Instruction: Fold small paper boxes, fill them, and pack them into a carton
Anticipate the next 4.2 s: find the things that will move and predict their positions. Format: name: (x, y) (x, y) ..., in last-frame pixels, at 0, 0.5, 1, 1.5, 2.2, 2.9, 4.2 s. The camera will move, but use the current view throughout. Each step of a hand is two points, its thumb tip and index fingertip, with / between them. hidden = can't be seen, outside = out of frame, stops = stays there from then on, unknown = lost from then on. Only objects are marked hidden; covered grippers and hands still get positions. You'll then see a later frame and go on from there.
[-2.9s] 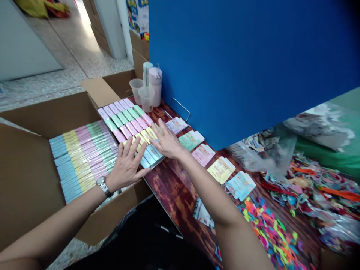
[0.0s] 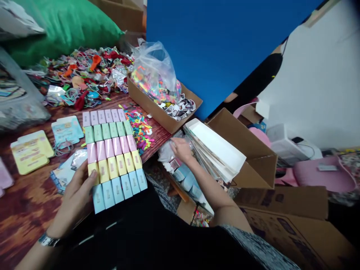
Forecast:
clear plastic bag: (170, 152) (172, 152) (172, 149) (180, 149) (172, 118) hidden outside
left hand: (101, 168)/(94, 157) (94, 168)/(92, 160) (86, 164)/(85, 155) (95, 155)/(85, 136) (163, 122)/(149, 66) unknown
right hand: (169, 146)/(169, 140) (181, 148)/(180, 148) (180, 150)/(181, 151) (201, 136)/(199, 139) (201, 50)/(203, 86) (61, 18)/outside outside

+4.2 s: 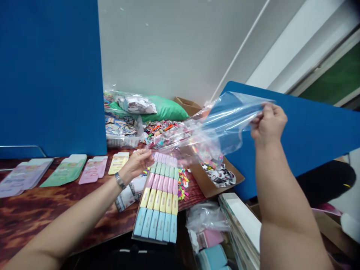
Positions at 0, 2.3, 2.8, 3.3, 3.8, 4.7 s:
clear plastic bag: (211, 129) (169, 147) (170, 150) (169, 151) (170, 146) (176, 138)
left hand: (153, 153)/(149, 153) (160, 154)/(154, 148) (157, 157)/(164, 148) (163, 149)/(162, 146) (154, 159)/(163, 137) (162, 142)/(169, 126)

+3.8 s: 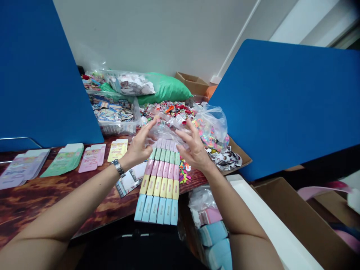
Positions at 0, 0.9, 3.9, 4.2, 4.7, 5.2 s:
clear plastic bag: (167, 131) (175, 121) (169, 132) (167, 132) (166, 129) (166, 135)
left hand: (150, 146)/(158, 120) (159, 126)/(165, 106) (155, 144)/(155, 136) (154, 143)/(154, 138) (152, 140)/(152, 139) (150, 145)/(153, 144)
right hand: (181, 145)/(175, 132) (192, 131)/(186, 129) (174, 144)/(173, 143) (178, 151)/(175, 142) (177, 148)/(176, 141) (179, 153)/(176, 154)

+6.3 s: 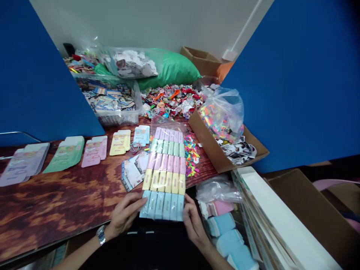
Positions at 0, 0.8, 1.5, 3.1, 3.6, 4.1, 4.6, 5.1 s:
display tray of small pastel boxes: (165, 171) (183, 89) (184, 133) (183, 133) (183, 133) (183, 133) (180, 129) (185, 130)
clear plastic bag: (165, 167) (184, 73) (186, 118) (185, 121) (185, 120) (187, 124) (182, 123) (186, 122)
left hand: (135, 206)/(145, 199) outside/(171, 19) outside/(171, 34) (180, 26)/(179, 41) (182, 2)/(177, 27) (186, 104)/(208, 80) (188, 94)/(178, 99) (183, 99)/(194, 95)
right hand: (186, 213)/(184, 216) (246, 20)/(241, 29) (255, 31)/(250, 38) outside unknown

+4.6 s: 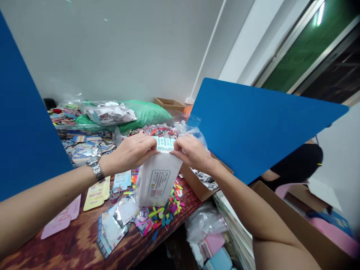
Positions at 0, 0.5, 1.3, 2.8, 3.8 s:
left hand: (159, 151)/(153, 153) (156, 156)/(162, 154) (159, 162)/(169, 155) (144, 141)/(145, 144) (158, 153)/(162, 141)
right hand: (170, 152)/(176, 153) (166, 115)/(165, 100) (167, 111)/(169, 113) (164, 158)/(163, 159) (176, 163)/(173, 157)

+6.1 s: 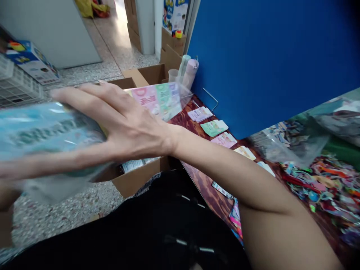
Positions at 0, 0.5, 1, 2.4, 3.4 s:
display tray of small pastel boxes: (98, 131) (113, 153) (132, 155) (136, 156) (138, 154)
clear plastic bag: (98, 131) (113, 153) (132, 155) (136, 156) (138, 154)
right hand: (147, 134)/(165, 128) (114, 163)/(94, 149) (128, 164)/(111, 155) (176, 175)/(169, 169) (179, 174)/(172, 169)

